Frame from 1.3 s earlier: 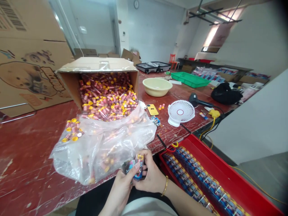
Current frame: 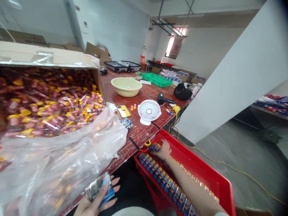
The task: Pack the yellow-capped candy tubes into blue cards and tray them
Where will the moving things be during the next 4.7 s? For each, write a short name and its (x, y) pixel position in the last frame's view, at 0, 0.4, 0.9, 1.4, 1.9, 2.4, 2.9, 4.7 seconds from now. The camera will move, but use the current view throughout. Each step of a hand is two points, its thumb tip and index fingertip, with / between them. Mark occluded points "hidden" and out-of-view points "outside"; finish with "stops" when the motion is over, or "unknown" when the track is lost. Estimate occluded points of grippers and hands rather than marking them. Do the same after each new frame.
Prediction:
yellow-capped candy tube: hidden hidden hidden (62, 175) (68, 183) (74, 203) (84, 195) hidden
right hand: (154, 151)/(161, 141) (86, 135)/(85, 132) unknown

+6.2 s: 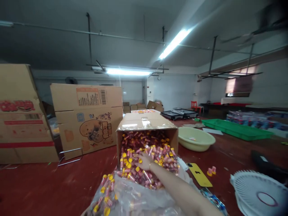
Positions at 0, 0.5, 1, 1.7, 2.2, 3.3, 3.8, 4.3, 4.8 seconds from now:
yellow-capped candy tube: hidden hidden (159, 183) outside outside outside outside outside outside
right hand: (137, 165)/(136, 156) (153, 195)/(147, 185) (162, 182)/(159, 182) outside unknown

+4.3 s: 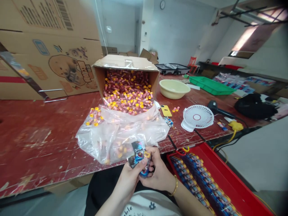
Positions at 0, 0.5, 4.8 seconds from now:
stack of blue cards: (136, 156) (132, 163) hidden
right hand: (141, 177)/(144, 155) (147, 186)/(140, 154) unknown

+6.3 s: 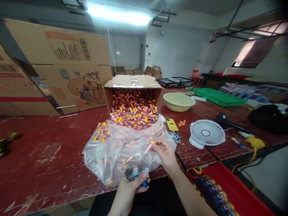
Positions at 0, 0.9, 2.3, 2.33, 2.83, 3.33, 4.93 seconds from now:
stack of blue cards: (136, 174) (137, 178) (138, 180) (137, 180) (138, 181) (140, 175) hidden
yellow-capped candy tube: (149, 148) (147, 162) (150, 158) (150, 158) (149, 162) (150, 174) (231, 198)
left hand: (147, 172)/(145, 172) (151, 176)/(147, 176) (150, 182)/(144, 178) (150, 182)/(144, 178) (151, 182)/(147, 180) (150, 170)/(153, 171) unknown
right hand: (153, 142)/(153, 142) (147, 155)/(148, 154) (153, 155)/(154, 154) (152, 155)/(153, 155) (148, 157)/(150, 156) (146, 200)/(149, 169) (223, 202)/(234, 197)

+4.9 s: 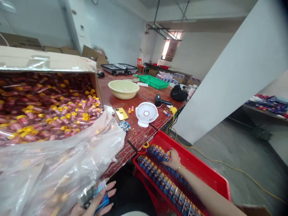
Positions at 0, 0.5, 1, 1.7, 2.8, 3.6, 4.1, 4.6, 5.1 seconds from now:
yellow-capped candy tube: hidden hidden hidden (83, 179) (80, 209) (164, 151) (166, 160) hidden hidden
right hand: (164, 162)/(168, 154) (148, 152)/(153, 142) (73, 129)/(77, 128) (87, 187)/(88, 163) outside/(76, 203) (158, 156)/(165, 147) (162, 164)/(170, 153) (73, 125)/(75, 122) (91, 169)/(95, 160)

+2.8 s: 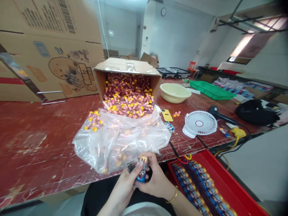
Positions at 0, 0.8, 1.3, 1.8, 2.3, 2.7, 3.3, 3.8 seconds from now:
stack of blue cards: (133, 168) (147, 184) (136, 176) (126, 168) (133, 169) (135, 172) (133, 173) (134, 170)
yellow-capped candy tube: (143, 166) (213, 170) (210, 181) hidden hidden hidden hidden hidden
yellow-capped candy tube: hidden hidden hidden hidden (149, 149) (149, 154) (145, 159) (147, 164)
left hand: (143, 162)/(146, 164) (156, 180)/(157, 179) unknown
right hand: (138, 184)/(141, 160) (204, 171)/(216, 166) (204, 183)/(218, 178) (138, 110)/(139, 108) (152, 144)/(153, 140) (151, 151)/(152, 151) (147, 149)/(149, 151) (143, 180)/(147, 160)

